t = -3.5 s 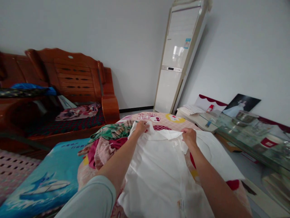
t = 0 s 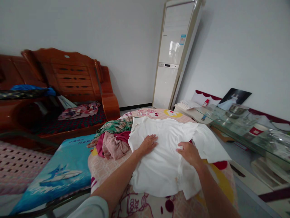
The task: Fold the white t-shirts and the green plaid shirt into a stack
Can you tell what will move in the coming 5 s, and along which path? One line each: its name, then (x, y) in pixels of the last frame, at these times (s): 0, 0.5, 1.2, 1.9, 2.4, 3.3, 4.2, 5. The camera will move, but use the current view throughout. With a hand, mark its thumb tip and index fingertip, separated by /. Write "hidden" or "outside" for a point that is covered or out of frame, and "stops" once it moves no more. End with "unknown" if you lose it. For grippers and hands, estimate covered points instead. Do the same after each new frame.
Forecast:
white t-shirt: (162, 154) (166, 155) (165, 155) (163, 163) (158, 162) (163, 158) (166, 161) (165, 162)
left hand: (157, 144)/(158, 138) (148, 150)/(151, 143) (130, 140)/(130, 132) (128, 136)/(128, 132) (133, 139)/(133, 132) (174, 212)/(183, 207) (128, 137)/(129, 131) (132, 132)/(132, 127)
right hand: (178, 149)/(178, 145) (207, 166)/(201, 158) (137, 191)/(139, 184) (135, 201)/(131, 201) (197, 160)/(196, 158) (214, 168)/(212, 168) (145, 177)/(144, 180) (126, 190)/(120, 186)

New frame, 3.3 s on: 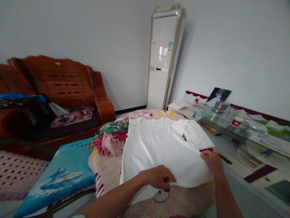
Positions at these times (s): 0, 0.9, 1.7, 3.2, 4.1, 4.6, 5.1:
white t-shirt: (159, 151) (161, 154) (160, 155) (167, 154) (167, 153) (168, 150) (166, 147)
left hand: (169, 191)/(177, 187) (126, 136)/(126, 131) (128, 131)/(129, 128) (151, 127)/(150, 129) (139, 130)/(140, 128) (140, 126)/(141, 123) (141, 123)/(142, 120)
right hand: (201, 154)/(201, 155) (143, 169)/(143, 172) (127, 180)/(121, 178) (159, 181)/(151, 173) (153, 153)/(151, 147) (151, 155)/(148, 149) (153, 129)/(152, 130)

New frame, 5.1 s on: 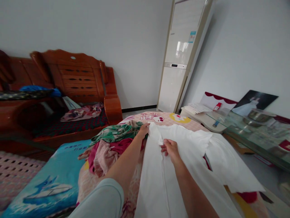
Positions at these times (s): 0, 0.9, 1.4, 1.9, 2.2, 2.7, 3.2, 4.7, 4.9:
left hand: (149, 128)/(151, 124) (149, 128)/(150, 124) (159, 133)/(161, 132) (157, 129)/(161, 127) (158, 131)/(163, 126) (147, 125)/(147, 122) (150, 123)/(152, 122) (139, 130)/(140, 129) (142, 129)/(143, 128)
right hand: (163, 140)/(162, 141) (167, 141)/(163, 142) (168, 144)/(164, 145) (168, 142)/(165, 139) (170, 146)/(166, 139) (169, 147)/(166, 140) (172, 146)/(169, 140) stops

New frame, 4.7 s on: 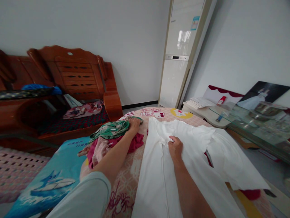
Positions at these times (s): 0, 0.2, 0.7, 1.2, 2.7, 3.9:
white t-shirt: (177, 163) (177, 163) (177, 163) (176, 162) (176, 169) (181, 176)
left hand: (139, 126)/(140, 126) (142, 125)/(143, 124) (150, 122)/(148, 121) (154, 128)/(155, 125) (150, 145)/(154, 140) (153, 148)/(155, 141)
right hand: (171, 142)/(169, 137) (171, 142)/(169, 137) (173, 142)/(169, 136) (172, 140)/(170, 135) (164, 145)/(163, 147) (163, 172)/(166, 177)

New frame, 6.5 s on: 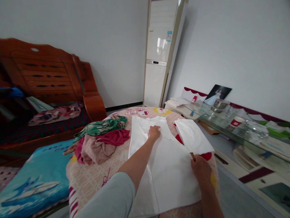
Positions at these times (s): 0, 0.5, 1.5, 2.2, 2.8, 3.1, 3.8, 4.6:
white t-shirt: (159, 161) (151, 162) (152, 163) (152, 161) (153, 161) (153, 162) (152, 158) (150, 157)
left hand: (158, 131)/(159, 127) (146, 123)/(146, 117) unknown
right hand: (193, 159)/(193, 161) (169, 168)/(163, 161) (167, 169)/(162, 161) (173, 158)/(171, 157) (173, 152)/(173, 156) (169, 139)/(168, 142) (166, 134)/(167, 135) (158, 140)/(160, 134)

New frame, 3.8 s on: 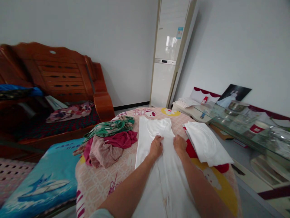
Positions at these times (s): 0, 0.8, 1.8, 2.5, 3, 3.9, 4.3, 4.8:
white t-shirt: (160, 162) (158, 161) (160, 157) (160, 158) (159, 158) (157, 158) stops
left hand: (160, 144)/(164, 138) (155, 131)/(158, 129) (163, 121)/(167, 120) (163, 122)/(168, 122) (164, 122)/(167, 122) (156, 117)/(157, 114) (154, 122)/(154, 122) (158, 125)/(159, 125)
right hand: (175, 138)/(176, 138) (167, 144)/(169, 138) (168, 144)/(169, 138) (170, 142)/(172, 138) (171, 143)/(172, 137) (167, 144)/(169, 137) (167, 144)/(168, 137) (164, 146)/(167, 137)

